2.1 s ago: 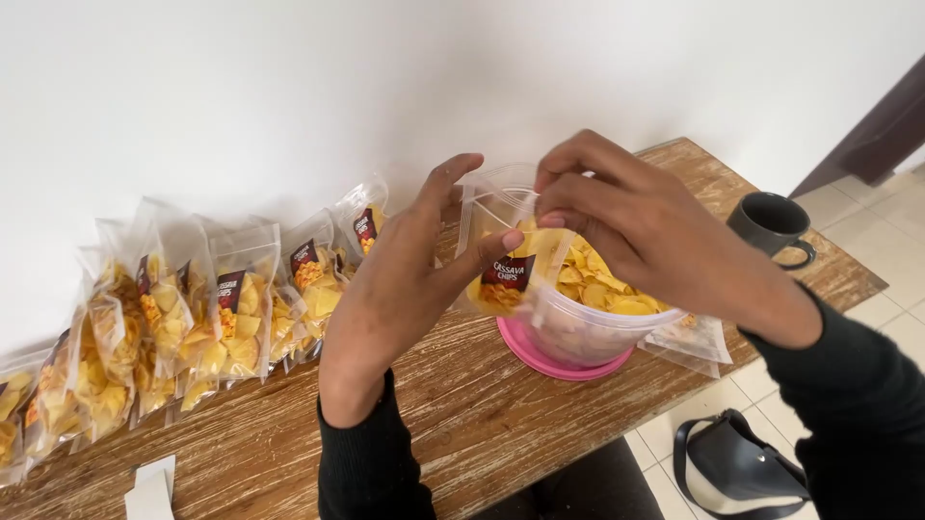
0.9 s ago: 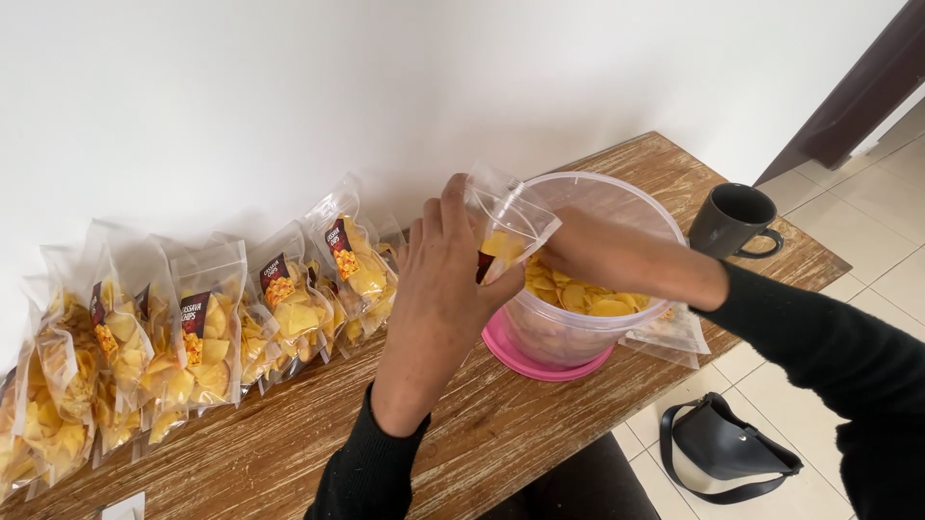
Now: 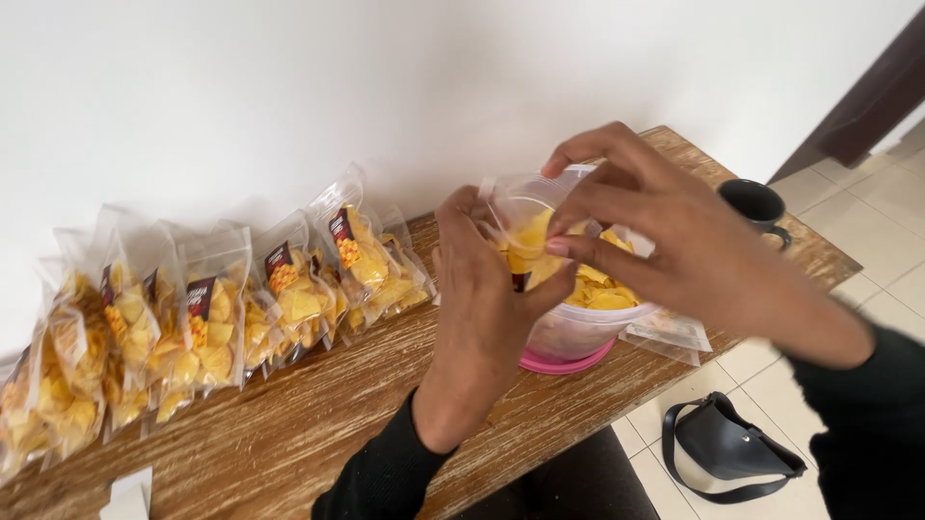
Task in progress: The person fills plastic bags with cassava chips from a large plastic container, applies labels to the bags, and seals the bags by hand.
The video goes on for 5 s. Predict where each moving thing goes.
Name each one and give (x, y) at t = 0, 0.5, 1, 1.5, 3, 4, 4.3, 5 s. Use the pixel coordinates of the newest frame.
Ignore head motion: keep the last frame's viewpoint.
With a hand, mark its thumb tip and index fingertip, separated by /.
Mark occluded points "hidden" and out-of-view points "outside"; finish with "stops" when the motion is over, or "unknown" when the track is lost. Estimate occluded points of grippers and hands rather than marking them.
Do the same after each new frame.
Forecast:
filled clear bag of cassava chips: (523, 238) (436, 409) (426, 442) (418, 462) (395, 448) (384, 456) (326, 378) (295, 257)
left hand: (572, 265)/(488, 195) (460, 423)/(435, 368) (451, 437)/(434, 395) (436, 451)/(436, 427) (323, 431)/(337, 416) (349, 402)/(346, 396) (214, 363)/(242, 338) (285, 290)/(274, 265)
right hand: (562, 252)/(553, 239) (478, 404)/(461, 388) (462, 437)/(436, 424) (449, 444)/(439, 430) (392, 415)/(389, 407) (360, 410)/(350, 397) (290, 448)/(299, 349) (264, 221)/(298, 202)

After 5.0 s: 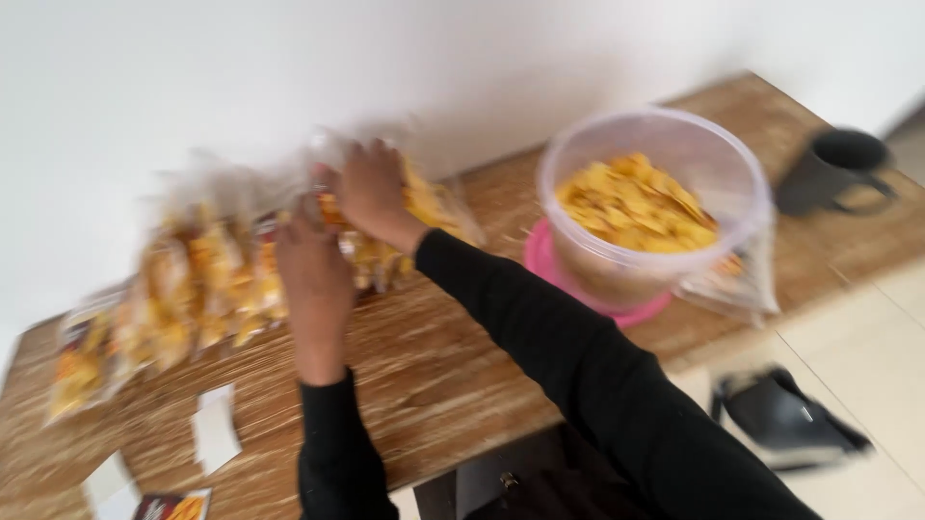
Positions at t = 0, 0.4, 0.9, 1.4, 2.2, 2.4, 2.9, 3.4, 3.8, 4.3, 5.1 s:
empty zip bag with label: hidden hidden (731, 243) (818, 223) (527, 368) (416, 346) (397, 366) (388, 380) stops
clear plastic zip bag: hidden hidden hidden (828, 219) (567, 364) (511, 330) (482, 343) (451, 358) (466, 337) (450, 332) (450, 332)
white backing paper slip: (215, 435) (215, 435) (215, 435) (215, 435) (215, 435) (215, 435) (215, 435) (197, 427) (203, 411) (220, 419) (198, 423)
left hand: (331, 231)/(322, 207) (536, 266)/(532, 232) (717, 337)/(735, 336) (694, 329)/(701, 315) (517, 412)/(501, 383) (424, 404)/(405, 378) (393, 405)/(392, 364) (230, 428)/(177, 433) (199, 462)/(177, 432) (199, 458)/(193, 441) (208, 498)/(157, 503)
right hand: (313, 166)/(344, 149) (603, 242)/(582, 204) (744, 290)/(724, 278) (898, 265)/(903, 259) (575, 393)/(612, 317) (530, 355)/(539, 305) (508, 346)/(500, 327) (352, 452)/(349, 417) (467, 397)/(457, 354) (378, 423)/(357, 384) (177, 472)/(154, 462)

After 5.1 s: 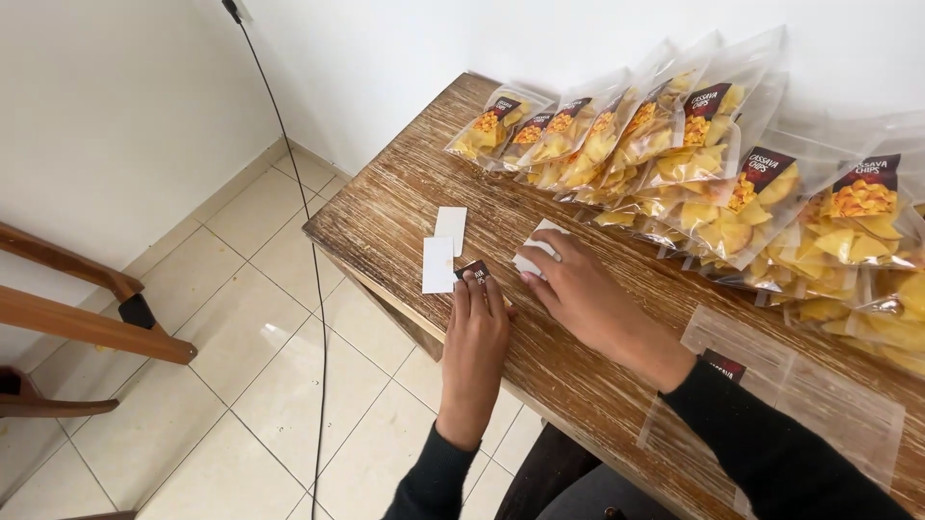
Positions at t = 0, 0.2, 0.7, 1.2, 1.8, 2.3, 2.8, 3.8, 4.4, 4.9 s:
cassava chips label sticker: (474, 277) (477, 280) (572, 303) (861, 472) outside outside (830, 484) (784, 360) (897, 478) (840, 464)
white sticker backing paper: hidden hidden hidden hidden (898, 505) (884, 494) (804, 459) (522, 262) stops
left hand: (514, 313)/(490, 282) (489, 304)/(484, 294) (600, 345)/(607, 316) (872, 485)/(914, 460) outside outside (847, 480)/(852, 470) (800, 397)/(802, 386) (911, 468)/(905, 461) (833, 456)/(848, 431)
right hand: (532, 282)/(520, 257) (532, 284)/(520, 268) (598, 299)/(582, 282) outside outside outside (844, 473)/(845, 484) (797, 378)/(796, 388) outside (885, 485)/(875, 500)

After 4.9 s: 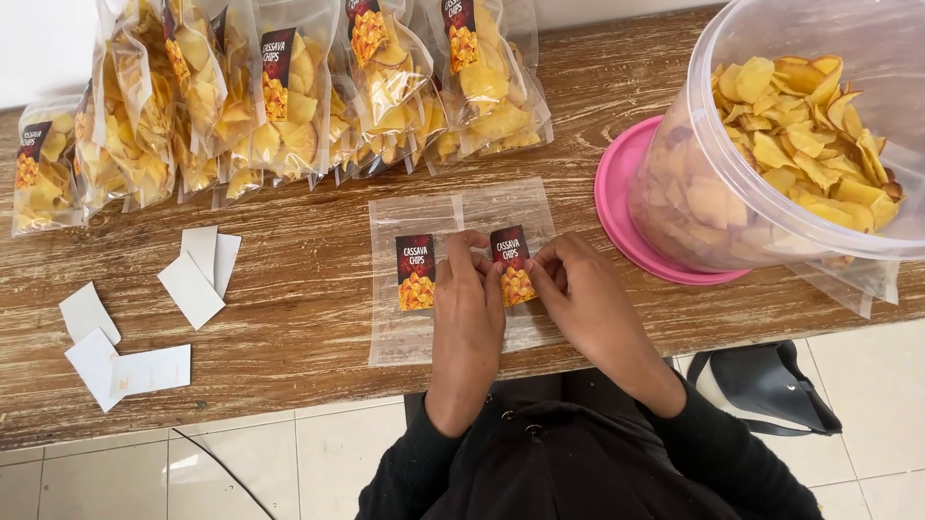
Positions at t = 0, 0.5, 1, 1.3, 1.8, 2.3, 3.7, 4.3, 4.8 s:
clear plastic zip bag: (513, 263) (513, 263) (514, 273) (530, 303) (609, 286) (803, 333) (653, 294) (633, 285) (603, 340)
cassava chips label sticker: (513, 264) (513, 266) (515, 272) (522, 297) (584, 244) (761, 294) (626, 285) (621, 281) (576, 321)
left hand: (492, 270)/(485, 245) (504, 267)/(506, 251) (513, 343)/(490, 235) (501, 357)/(505, 239) (656, 414)/(620, 297) (705, 445)/(733, 362) (787, 409)/(737, 405) outside/(904, 434) outside/(849, 330)
right hand: (530, 264)/(537, 277) (524, 270)/(534, 272) (530, 354)/(518, 220) (547, 250)/(527, 198) (666, 391)/(648, 340) (710, 415)/(721, 369) (703, 388)/(692, 356) (634, 353)/(609, 325) (644, 373)/(620, 340)

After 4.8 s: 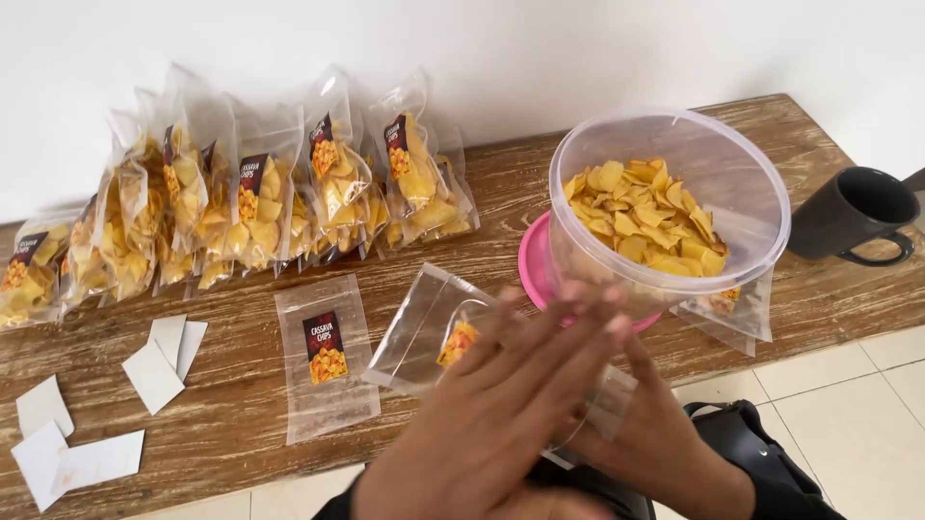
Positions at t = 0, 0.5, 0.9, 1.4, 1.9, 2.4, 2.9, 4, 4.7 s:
clear plastic zip bag: (477, 350) (502, 327) (563, 48) (617, 132) (568, 169) (602, 168) (614, 162) (624, 141) (647, 129)
cassava chips label sticker: (471, 347) hidden hidden hidden hidden hidden hidden (634, 149) (646, 137)
handful of yellow cassava chips: hidden hidden hidden hidden (722, 166) (751, 124) (755, 129) (686, 149) (672, 160)
left hand: outside/(622, 321) (519, 370)/(551, 271) (647, 99)/outside (709, 169)/(632, 74) (613, 223)/(612, 114) (688, 220)/(627, 101) (710, 222)/(646, 85) (711, 181)/(668, 41) (731, 214)/(667, 21)
right hand: (548, 399)/(525, 372) (654, 391)/(604, 362) (667, 280)/(610, 186) (648, 241)/(629, 209) (724, 178)/(694, 166) (749, 134)/(721, 112) (737, 147)/(726, 107) (704, 166)/(691, 153) (715, 156)/(697, 131)

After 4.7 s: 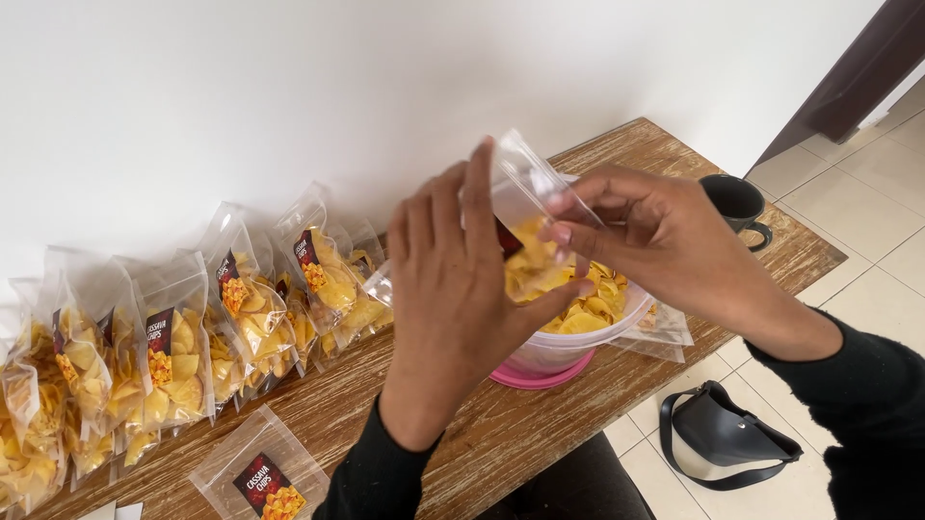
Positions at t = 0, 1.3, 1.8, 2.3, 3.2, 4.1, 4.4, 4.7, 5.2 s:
clear plastic zip bag: (503, 231) (472, 244) (489, 248) (504, 252) (509, 245) (510, 240) (450, 231) (460, 239) (470, 244)
handful of yellow cassava chips: hidden hidden (581, 274) (562, 204) (544, 210) (523, 246) (448, 235) (465, 248) (472, 253)
left hand: (595, 284)/(485, 152) (510, 269)/(466, 195) (546, 278)/(496, 191) (560, 278)/(510, 189) (580, 267)/(510, 184) (574, 275)/(514, 176) (506, 257)/(440, 176) (513, 270)/(455, 184) (525, 277)/(466, 187)
right hand: (565, 242)/(546, 221) (570, 259)/(535, 205) (565, 303)/(566, 286) (564, 240)/(535, 196) (564, 217)/(536, 184) (591, 232)/(537, 240) (551, 320)/(523, 265) (554, 304)/(530, 271) (530, 313)/(500, 275)

